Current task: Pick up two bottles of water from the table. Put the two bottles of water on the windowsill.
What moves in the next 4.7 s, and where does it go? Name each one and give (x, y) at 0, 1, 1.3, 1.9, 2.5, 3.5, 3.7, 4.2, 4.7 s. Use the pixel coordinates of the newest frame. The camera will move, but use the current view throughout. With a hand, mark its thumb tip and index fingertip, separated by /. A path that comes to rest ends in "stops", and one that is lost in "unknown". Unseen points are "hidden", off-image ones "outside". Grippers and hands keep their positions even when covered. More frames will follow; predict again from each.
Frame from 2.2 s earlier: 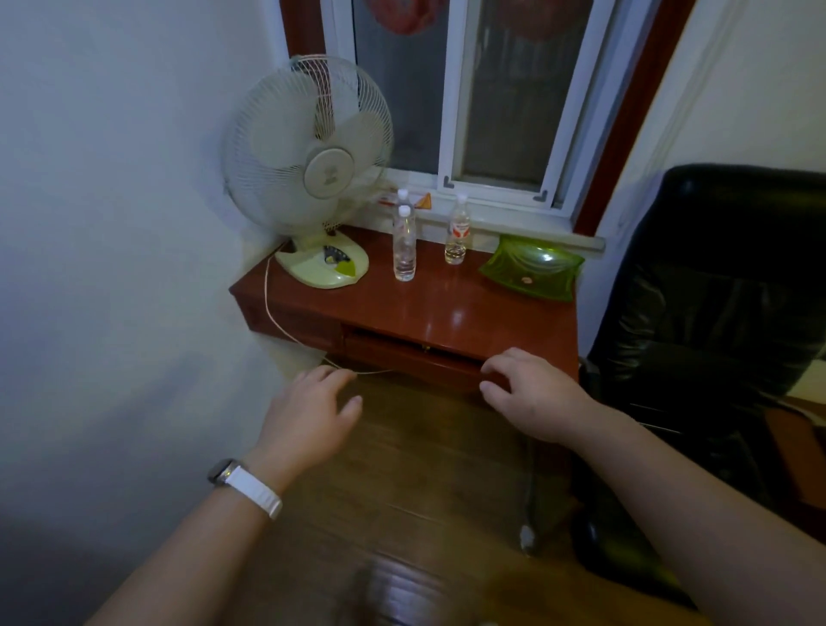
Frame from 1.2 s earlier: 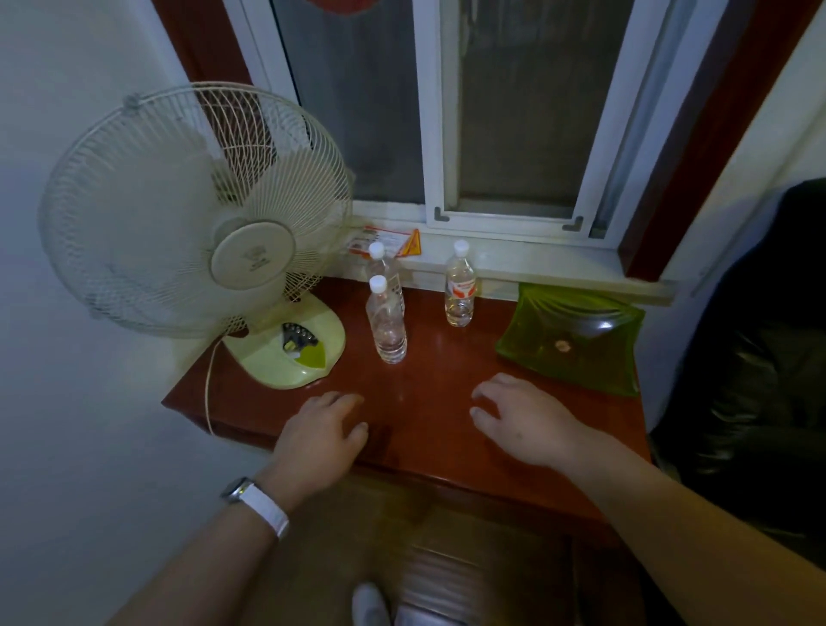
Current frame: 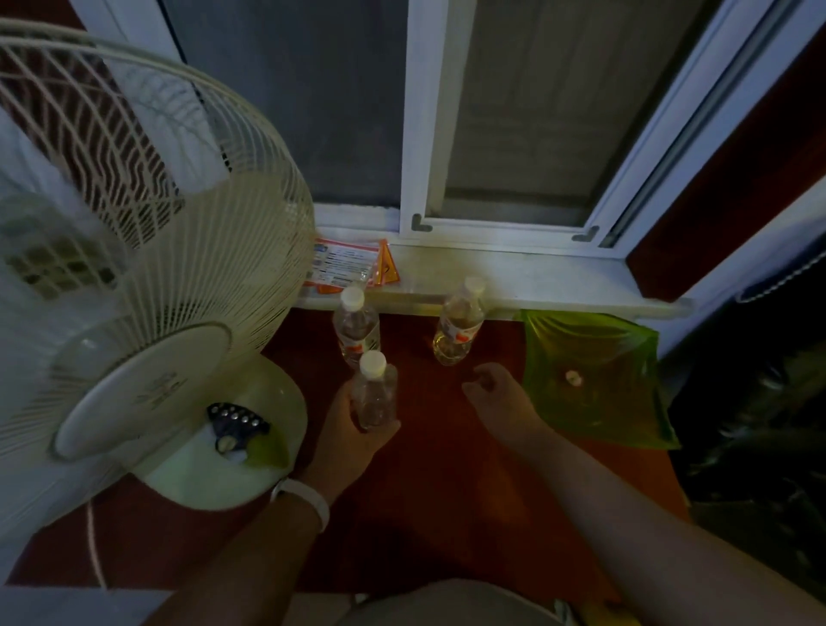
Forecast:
clear water bottle without label: (374, 392) (386, 383) (394, 381) (427, 374) (531, 428) outside outside hidden hidden
water bottle with red and white label: (460, 324) (463, 320) (480, 325) (534, 353) (672, 490) hidden hidden hidden hidden
left hand: (397, 427)/(370, 380) (415, 398)/(385, 372) (426, 398)/(393, 368) (449, 402)/(426, 349) (544, 472)/(543, 404) outside unknown
right hand: (465, 383)/(473, 370) (445, 336)/(469, 326) (464, 337)/(484, 335) (514, 374)/(536, 362) (633, 501)/(676, 488) unknown

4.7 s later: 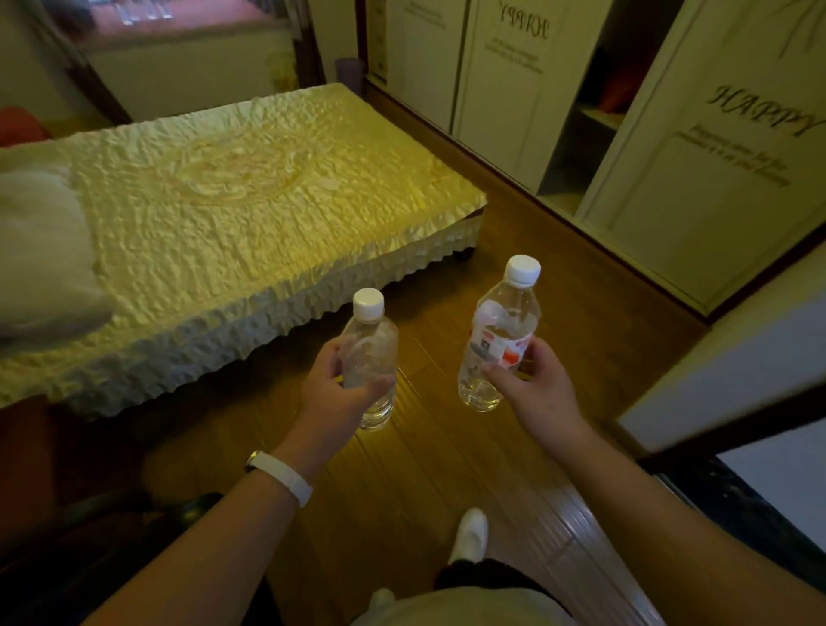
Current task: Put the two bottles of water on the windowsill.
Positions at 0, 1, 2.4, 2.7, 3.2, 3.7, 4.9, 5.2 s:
clear water bottle without label: (369, 361) (485, 168) (525, 67) (551, 48) (552, 47) (539, 14) outside outside
water bottle with red and white label: (499, 336) (561, 168) (568, 81) (590, 62) (589, 55) (568, 13) outside outside
left hand: (394, 378)/(365, 338) (495, 183)/(488, 154) (532, 75)/(527, 60) (557, 56)/(551, 42) (560, 53)/(554, 41) (545, 19)/(538, 7) outside outside
right hand: (486, 367)/(499, 336) (551, 179)/(561, 169) (559, 84)/(570, 86) (581, 67)/(592, 66) (582, 57)/(591, 58) (563, 19)/(570, 16) outside outside

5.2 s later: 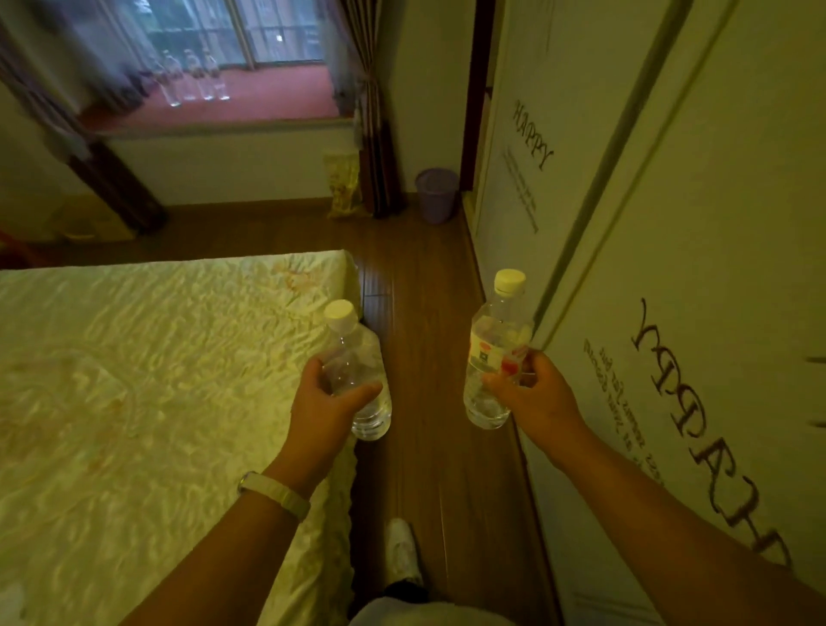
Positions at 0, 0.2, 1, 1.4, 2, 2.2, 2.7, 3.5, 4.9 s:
clear water bottle without label: (355, 372) (330, 294) (354, 167) (349, 117) (320, 95) (304, 74) (298, 64) (251, 25) (134, 23)
water bottle with red and white label: (497, 351) (461, 278) (439, 174) (440, 130) (398, 85) (381, 64) (355, 60) (294, 36) (181, 34)
left hand: (380, 384)/(350, 347) (352, 309)/(326, 274) (368, 183)/(349, 159) (361, 129)/(343, 112) (329, 101)/(314, 94) (314, 81)/(299, 72) (307, 70)/(292, 63) (262, 29)/(243, 31) (146, 31)/(130, 27)
right hand: (484, 373)/(504, 345) (448, 296)/(469, 276) (429, 183)/(442, 175) (434, 135)/(443, 129) (391, 92)/(399, 85) (373, 71)/(382, 65) (351, 65)/(355, 61) (296, 39)/(296, 33) (179, 38)/(180, 31)

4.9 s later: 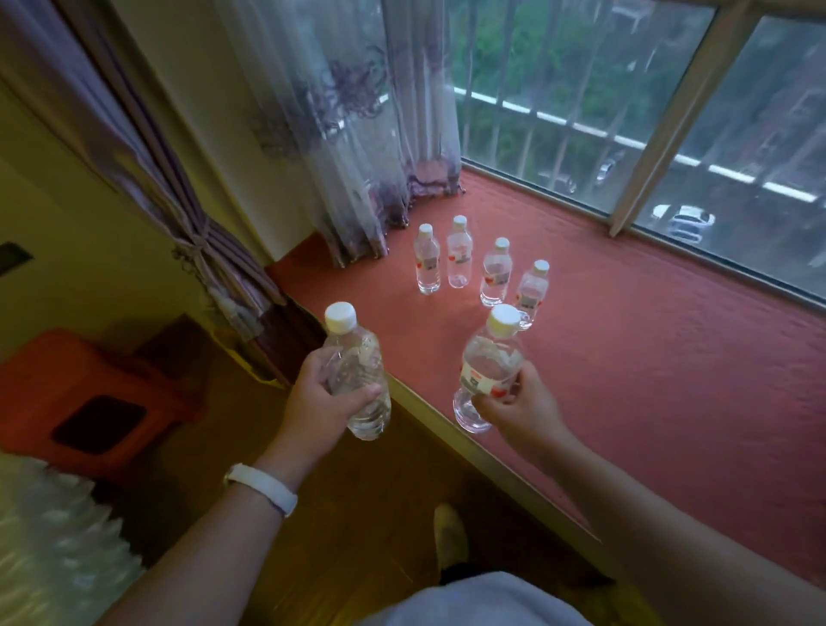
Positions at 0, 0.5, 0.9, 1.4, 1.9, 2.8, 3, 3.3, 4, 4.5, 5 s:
clear water bottle without label: (355, 373) (396, 267) (414, 236) (454, 263) (465, 278) (457, 263) (457, 263) (457, 263) hidden hidden hidden
water bottle with red and white label: (489, 369) (498, 304) (492, 277) (499, 298) (497, 305) (494, 302) (494, 302) (494, 302) hidden hidden hidden
left hand: (380, 388)/(349, 348) (412, 291)/(396, 255) (422, 257)/(420, 232) (459, 284)/(456, 259) (469, 298)/(463, 273) (438, 288)/(446, 277) (441, 272)/(450, 264) (467, 290)/(486, 288) outside unknown
right hand: (473, 398)/(491, 364) (480, 323)/(499, 304) (465, 277)/(498, 279) (477, 302)/(503, 302) (479, 310)/(501, 303) (485, 314)/(502, 316) (494, 311)/(515, 317) (529, 361)/(556, 372) outside unknown

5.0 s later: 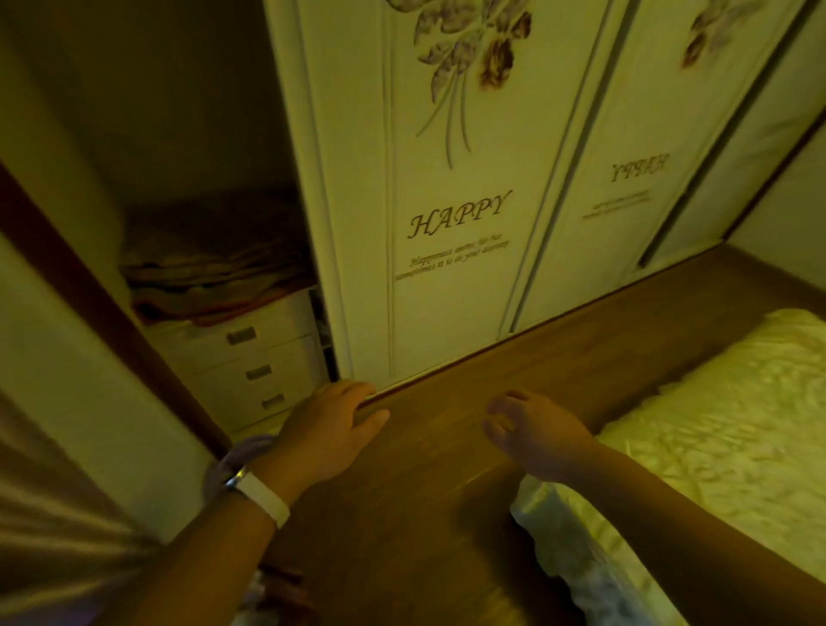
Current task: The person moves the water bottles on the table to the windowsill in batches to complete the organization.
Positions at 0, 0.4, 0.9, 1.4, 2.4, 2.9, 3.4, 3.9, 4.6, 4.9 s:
left hand: (387, 408)/(377, 384) (464, 334)/(455, 326) (562, 248)/(554, 245) (611, 221)/(603, 226) (700, 189)/(699, 192) (774, 170)/(772, 175) (803, 154)/(804, 158) outside outside outside
right hand: (482, 418)/(485, 409) (536, 355)/(541, 345) (612, 268)/(615, 266) (651, 245)/(656, 253) (735, 205)/(739, 213) (812, 188)/(813, 197) outside outside outside outside

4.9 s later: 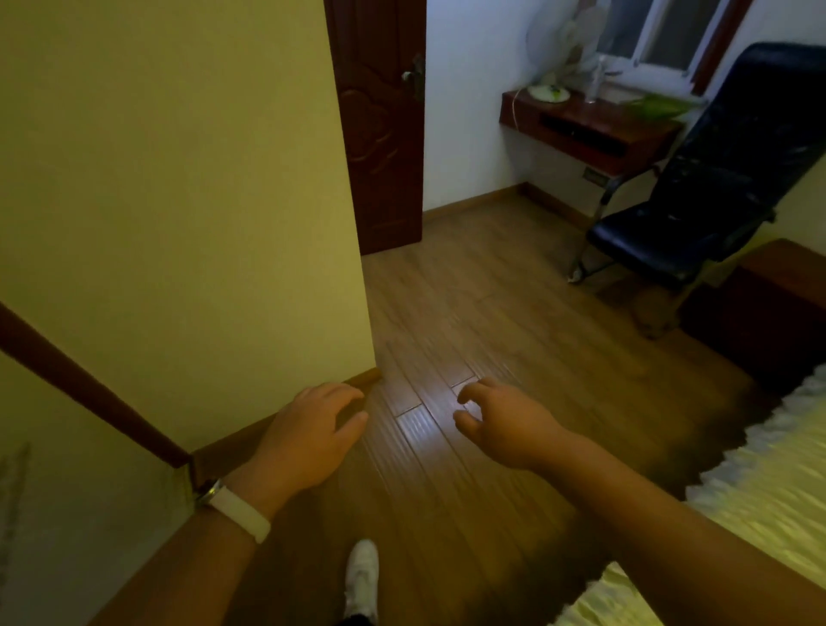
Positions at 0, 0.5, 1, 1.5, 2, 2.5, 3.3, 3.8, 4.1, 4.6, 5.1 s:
left hand: (364, 408)/(363, 386) (354, 255)/(358, 249) (454, 202)/(456, 195) (516, 146)/(517, 142) (521, 123)/(522, 120) (532, 102)/(534, 98) (580, 81)/(580, 79) (570, 80)/(571, 80) (564, 66)/(565, 66) (570, 68)/(571, 69) (587, 67)/(587, 68)
right hand: (450, 411)/(454, 394) (424, 271)/(434, 267) (500, 211)/(505, 214) (549, 159)/(551, 163) (550, 126)/(555, 130) (566, 99)/(570, 103) (610, 82)/(610, 87) (596, 81)/(598, 87) (591, 70)/(594, 75) (595, 73)/(597, 79) (609, 69)/(610, 76)

